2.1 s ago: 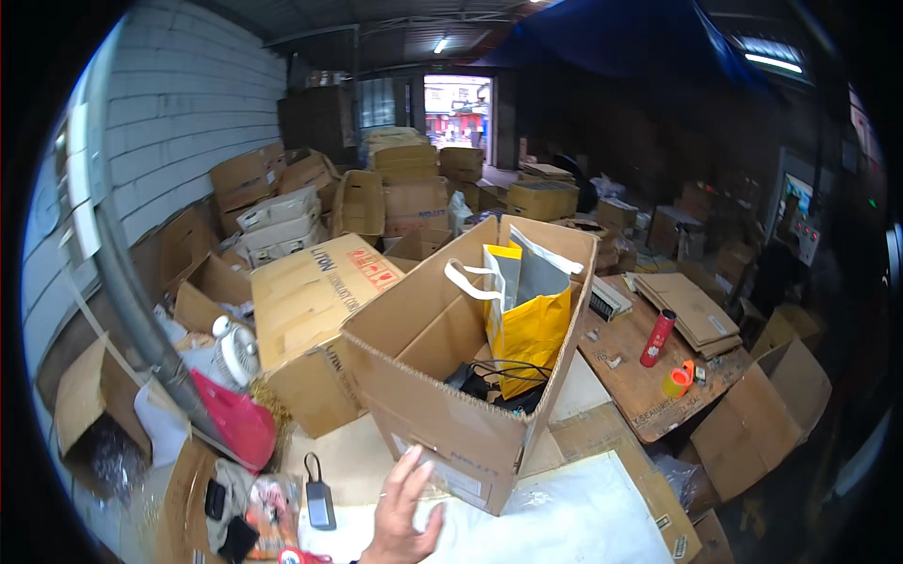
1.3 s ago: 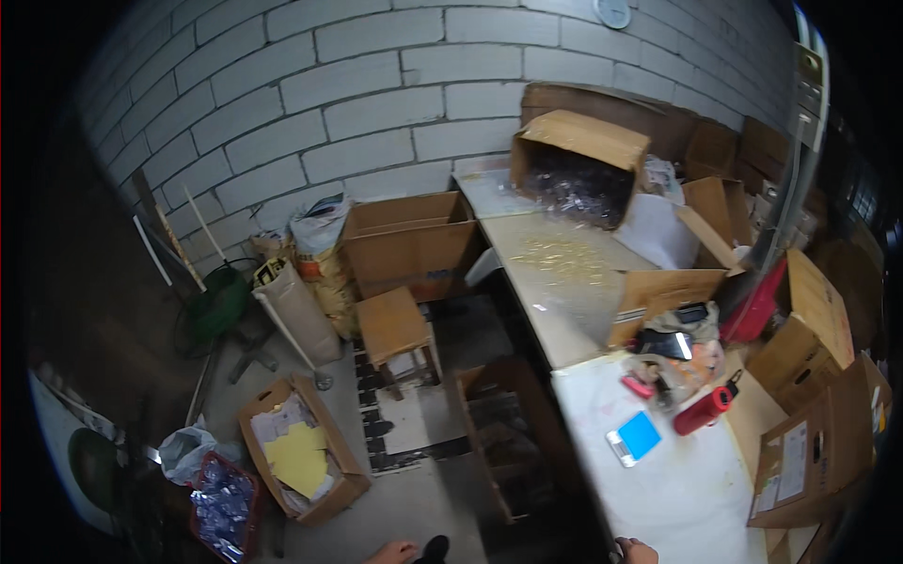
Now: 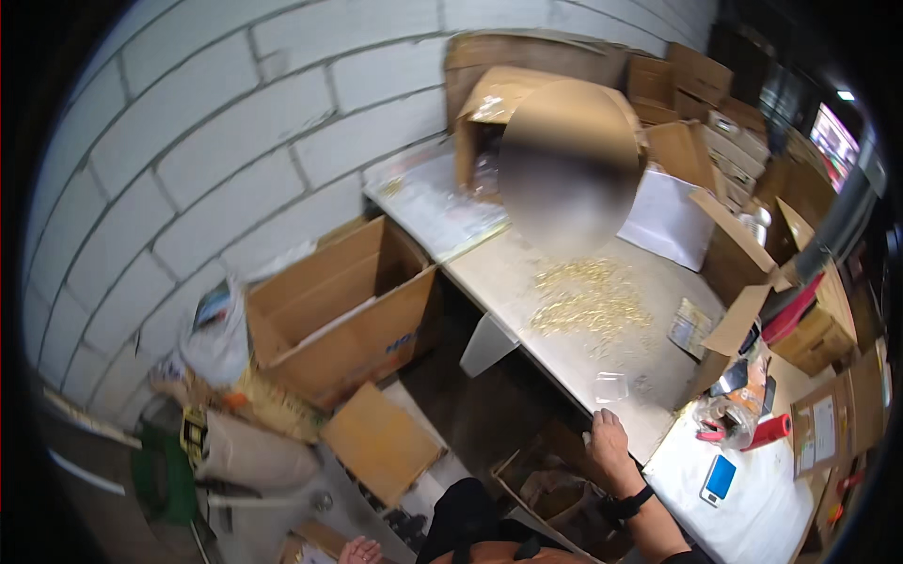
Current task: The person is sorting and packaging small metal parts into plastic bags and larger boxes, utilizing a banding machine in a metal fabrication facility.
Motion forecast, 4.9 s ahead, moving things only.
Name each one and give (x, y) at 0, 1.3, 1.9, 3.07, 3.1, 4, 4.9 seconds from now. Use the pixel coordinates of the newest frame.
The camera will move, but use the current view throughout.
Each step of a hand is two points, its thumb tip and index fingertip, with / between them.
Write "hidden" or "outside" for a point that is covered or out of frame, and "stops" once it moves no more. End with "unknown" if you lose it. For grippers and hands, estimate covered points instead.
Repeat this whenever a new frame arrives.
clear plastic clamshell container: hidden hidden (452, 349) (464, 388) (463, 389) (459, 396) (458, 399)
left hand: (354, 545)/(366, 540) (490, 274)/(493, 277) (449, 323)/(466, 351) (469, 375)/(477, 377) (468, 373)/(477, 376) (466, 376)/(472, 386) (462, 380)/(468, 391)
right hand: (583, 438)/(592, 420) (587, 393)/(603, 375) (449, 373)/(447, 359) (537, 326)/(551, 313) (536, 326)/(549, 313) (526, 343)/(530, 323) (503, 350)/(508, 331)

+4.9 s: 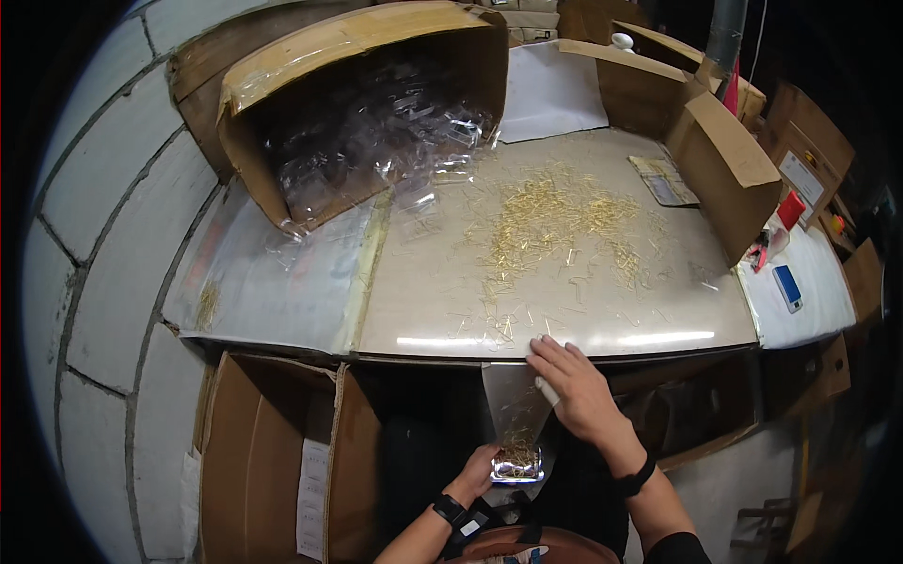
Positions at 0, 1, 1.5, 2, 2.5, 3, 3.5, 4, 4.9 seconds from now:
clear plastic clamshell container: (516, 464) (503, 477) (510, 449) (517, 431) (506, 435) (500, 434) (498, 421) (418, 258) (481, 304)
left hand: (499, 443)/(516, 445) (491, 452)/(510, 460) (496, 437)/(509, 425) (501, 412)/(519, 404) (487, 410)/(510, 410) (486, 418)/(492, 410) (480, 403)/(487, 394) (412, 243)/(416, 231) (457, 285)/(467, 280)
right hand: (553, 386)/(538, 357) (586, 348)/(586, 317) (526, 433)/(519, 419) (538, 414)/(536, 404) (529, 428)/(525, 416) (529, 433)/(526, 422) (525, 407)/(521, 395) (552, 300)/(551, 285) (494, 324)/(510, 271)

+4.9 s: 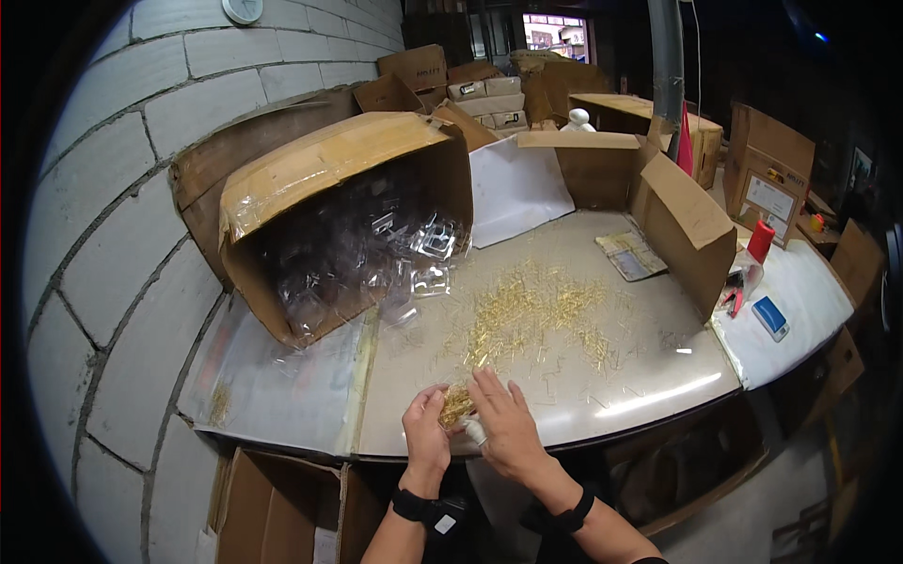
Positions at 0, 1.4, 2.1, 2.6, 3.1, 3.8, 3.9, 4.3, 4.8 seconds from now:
clear plastic clamshell container: (456, 407) (464, 545) (509, 539) (515, 536) (504, 552) (475, 544) (477, 541) (483, 535) (492, 545)
left hand: (434, 392)/(443, 386) (433, 525)/(463, 523) (487, 517)/(504, 520) (499, 513)/(516, 514) (488, 529)/(508, 536) (470, 523)/(485, 520) (473, 522)/(487, 518) (466, 523)/(480, 518) (485, 533)/(495, 524)
right hand: (468, 424)/(476, 377) (478, 536)/(469, 525) (488, 457)/(475, 428) (525, 506)/(508, 484) (563, 551)/(545, 536) (498, 558)/(480, 541) (499, 554)/(485, 539) (522, 555)/(515, 536) (508, 543)/(507, 531)

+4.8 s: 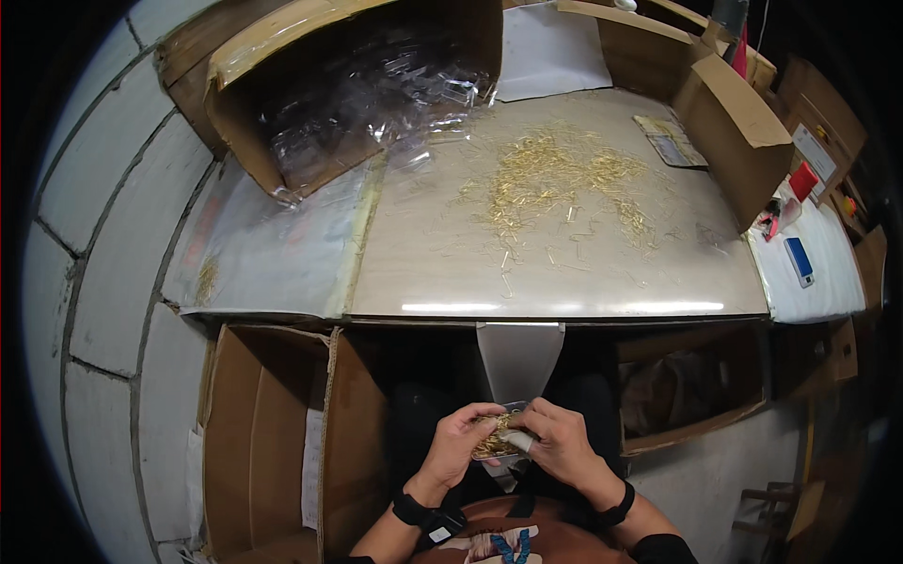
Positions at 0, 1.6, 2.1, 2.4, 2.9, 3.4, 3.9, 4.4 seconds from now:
clear plastic clamshell container: (497, 437) (479, 421) (275, 387) (295, 407) (371, 412) hidden hidden hidden
left hand: (490, 421)/(501, 411) (457, 394)/(483, 388) (243, 369)/(264, 368) (275, 406)/(286, 402) (384, 408)/(383, 404) (381, 410)/(379, 405) (365, 212)/(357, 223) (401, 215)/(394, 215)
right hand: (515, 435)/(516, 421) (498, 428)/(481, 394) (545, 389)/(538, 372) (529, 406)/(515, 391) (511, 428)/(508, 414) (513, 408)/(506, 389) (507, 238)/(504, 205) (565, 275)/(593, 233)

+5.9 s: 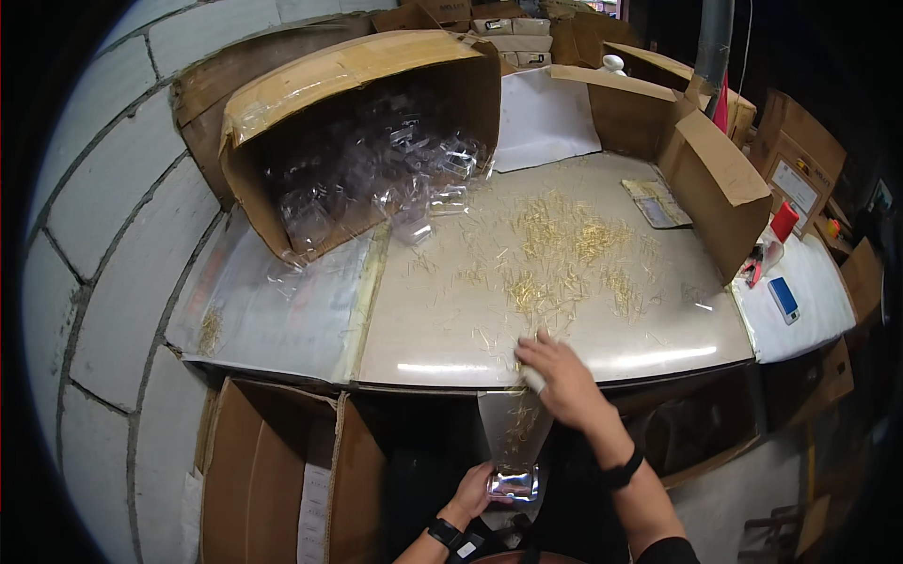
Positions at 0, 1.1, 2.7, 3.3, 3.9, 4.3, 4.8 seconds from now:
clear plastic clamshell container: (512, 485) (512, 483) (486, 492) (478, 488) (484, 484) (461, 497) (492, 487)
left hand: (494, 462)/(511, 463) (490, 460)/(510, 461) (471, 467)/(496, 470) (465, 471)/(481, 462) (461, 469)/(481, 466) (446, 485)/(463, 484) (476, 466)/(491, 468)
right hand: (529, 376)/(526, 347) (538, 371)/(529, 349) (506, 513)/(493, 484) (496, 512)/(484, 485) (510, 478)/(515, 478) (441, 318)/(444, 290) (487, 362)/(469, 336)

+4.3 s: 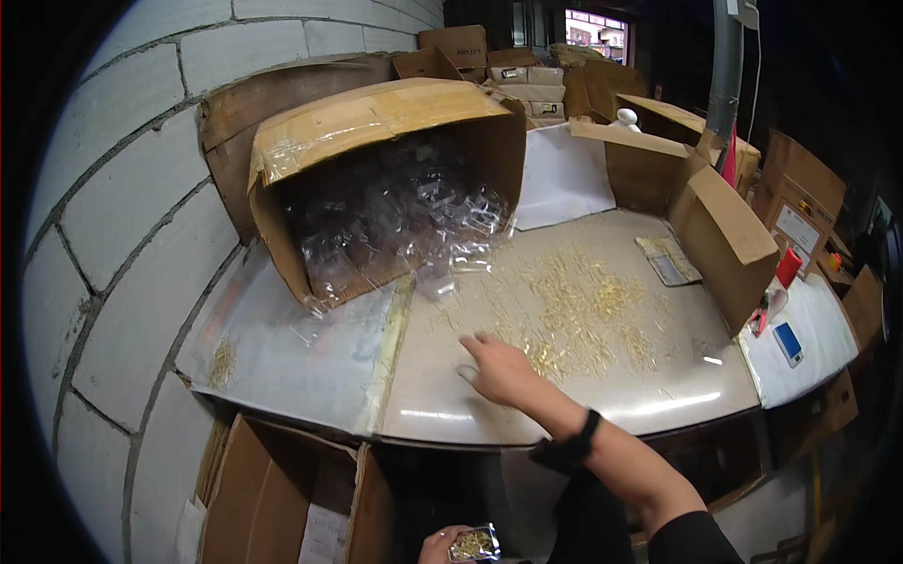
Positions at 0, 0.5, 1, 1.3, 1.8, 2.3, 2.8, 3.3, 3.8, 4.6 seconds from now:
clear plastic clamshell container: (474, 543) (503, 532) (521, 525) (528, 529) (519, 554) (511, 546) (511, 537) (515, 533) (400, 524) (281, 488)
left hand: (460, 532)/(476, 530) (488, 513)/(503, 515) (505, 503)/(522, 506) (506, 506)/(526, 510) (510, 537)/(519, 536) (492, 521)/(518, 523) (504, 534)/(513, 518) (496, 517)/(509, 509) (493, 514)/(498, 502) (263, 486)/(269, 481)
right hand: (463, 371)/(467, 344) (507, 415)/(490, 389) (508, 440)/(504, 409) (568, 520)/(553, 502) (548, 538)/(540, 523) (532, 545)/(518, 528) (525, 553)/(519, 519) (522, 558)/(524, 513) (506, 536)/(505, 513) (551, 502)/(542, 484)

